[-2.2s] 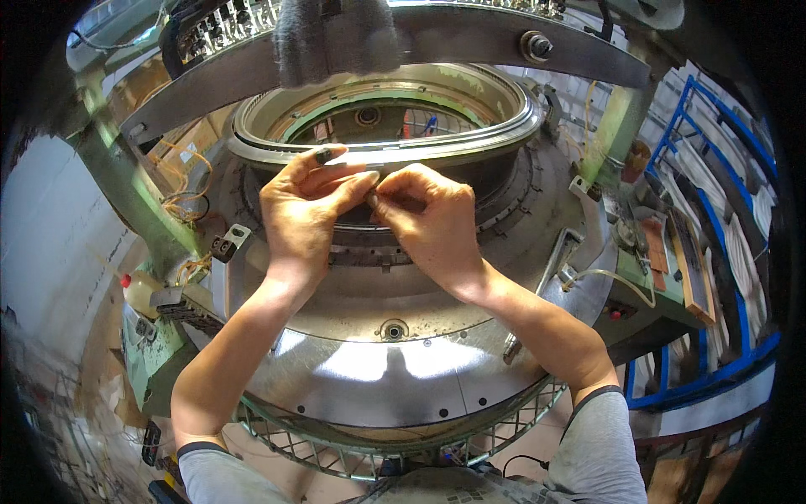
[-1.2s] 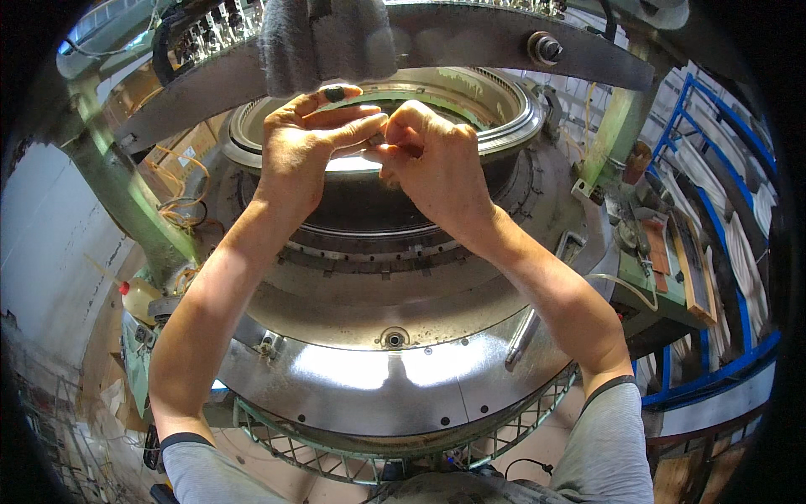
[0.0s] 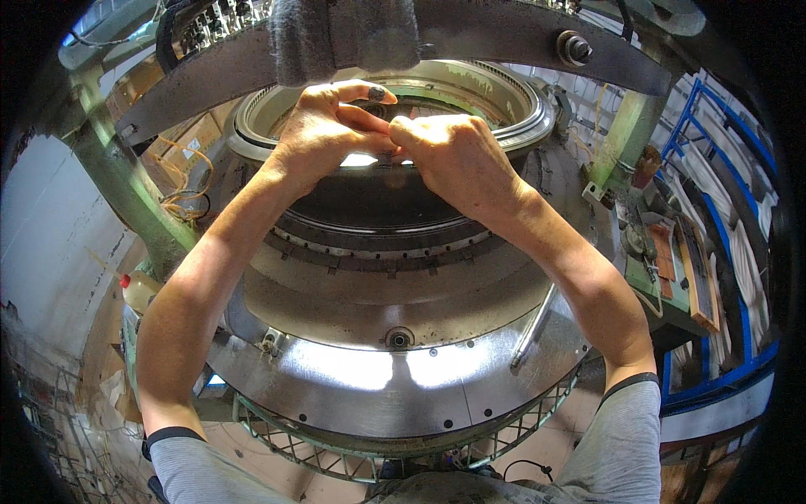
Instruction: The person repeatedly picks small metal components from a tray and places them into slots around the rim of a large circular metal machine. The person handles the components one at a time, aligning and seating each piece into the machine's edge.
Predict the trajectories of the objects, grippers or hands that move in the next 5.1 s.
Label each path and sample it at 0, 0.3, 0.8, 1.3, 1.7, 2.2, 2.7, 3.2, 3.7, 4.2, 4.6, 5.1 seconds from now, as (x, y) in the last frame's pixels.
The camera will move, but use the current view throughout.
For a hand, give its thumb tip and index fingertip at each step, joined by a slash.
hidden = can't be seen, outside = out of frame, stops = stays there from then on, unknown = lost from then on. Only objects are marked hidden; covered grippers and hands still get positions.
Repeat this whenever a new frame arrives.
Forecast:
small stack of thin metal sinkers: (387, 155) (384, 158) (381, 159) (379, 159) (380, 157) (378, 157) (374, 157) (366, 158) stops
left hand: (393, 147)/(394, 105) (388, 147)/(393, 106) (392, 146)/(389, 105) (389, 144)/(388, 107) (388, 144)/(389, 106) (387, 144)/(388, 106) (384, 142)/(386, 106) (375, 144)/(378, 108) (378, 141)/(379, 109) (379, 141)/(380, 110) (376, 140)/(377, 109) (372, 142)/(371, 108)
right hand: (402, 143)/(403, 131) (413, 146)/(395, 131) (410, 147)/(397, 139) (406, 146)/(396, 139) (404, 145)/(405, 146) (404, 155)/(392, 142) (398, 153)/(386, 141) (373, 146)/(373, 145) (388, 144)/(380, 141) (389, 145)/(364, 134) (387, 139)/(351, 115) (375, 146)/(344, 114)

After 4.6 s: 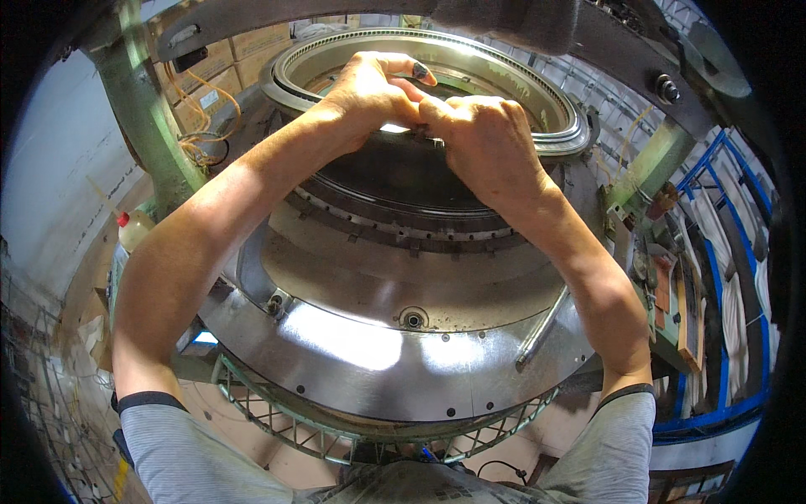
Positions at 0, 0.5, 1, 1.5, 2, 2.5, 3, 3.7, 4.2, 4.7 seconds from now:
left hand: (429, 116)/(433, 87) (425, 117)/(427, 84) (423, 115)/(425, 85) (415, 115)/(424, 84) (412, 112)/(419, 83) (408, 110)/(421, 82) (411, 100)/(417, 84) (404, 92)/(411, 82) (408, 99)/(410, 82) (399, 89)/(407, 80)
right hand: (444, 116)/(414, 85) (433, 120)/(409, 82) (441, 123)/(433, 116) (437, 122)/(427, 113) (414, 115)/(403, 93) (432, 120)/(418, 108) (419, 115)/(406, 93) (413, 115)/(404, 101) (417, 104)/(413, 101) (419, 115)/(407, 104)

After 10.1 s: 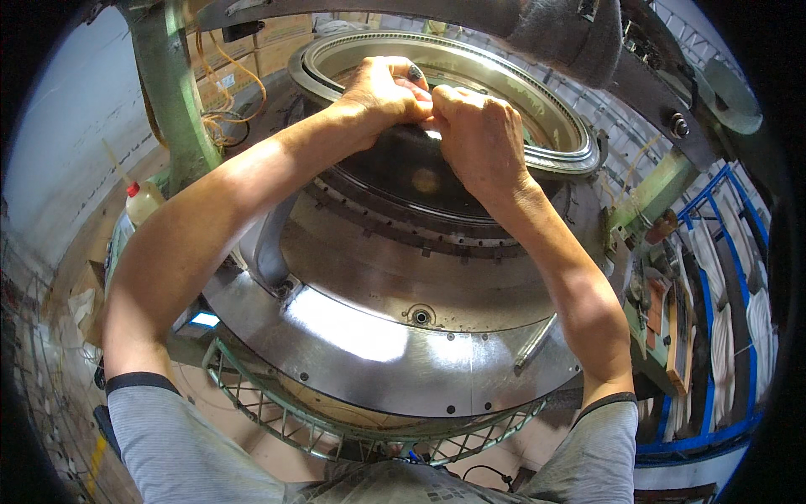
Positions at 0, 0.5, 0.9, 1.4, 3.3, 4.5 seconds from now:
left hand: (429, 110)/(428, 94) (427, 112)/(428, 91) (441, 111)/(429, 94) (436, 114)/(426, 93) (417, 266)/(418, 252) (439, 126)/(453, 108)
right hand: (430, 113)/(444, 112) (444, 116)/(435, 105) (425, 144)/(437, 136) (422, 147)/(429, 136) (426, 146)/(442, 118) (447, 152)/(458, 133)

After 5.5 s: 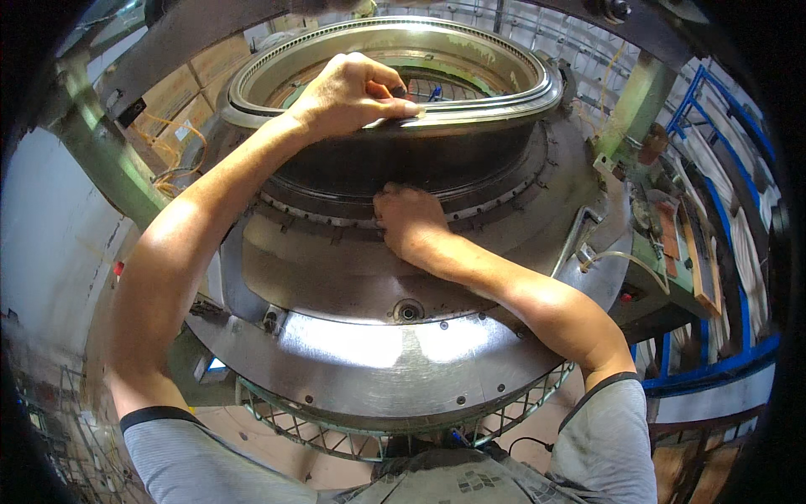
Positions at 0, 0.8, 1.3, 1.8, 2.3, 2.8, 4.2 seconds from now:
single thin metal sinker: hidden hidden (442, 299) (423, 352) (397, 322) (424, 121) hidden
left hand: (409, 109)/(401, 100) (418, 107)/(421, 81) (443, 305)/(441, 277) (413, 366)/(418, 344) (379, 336)/(377, 324) (347, 334)/(342, 325) (348, 334)/(346, 325)
right hand: (388, 224)/(384, 213) (459, 205)/(447, 202) (454, 310)/(455, 291) (441, 364)/(430, 350) (421, 353)/(416, 341) (430, 142)/(441, 151) (382, 160)/(377, 125)

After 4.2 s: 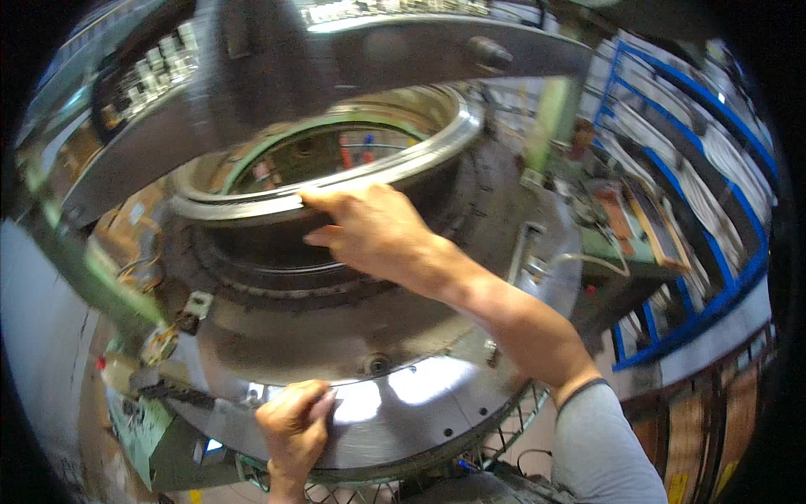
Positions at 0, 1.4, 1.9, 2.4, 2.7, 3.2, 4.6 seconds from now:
left hand: (328, 396)/(324, 388) (298, 370)/(296, 361) (283, 364)/(274, 354) (605, 322)/(609, 314) (659, 261)/(663, 253) (646, 221)/(644, 212) (656, 225)/(654, 220)
right hand: (322, 230)/(312, 198) (490, 292)/(489, 294) (626, 319)/(627, 311) (661, 216)/(657, 210) (651, 214)/(644, 208) (652, 219)/(645, 211) (667, 225)/(665, 215)

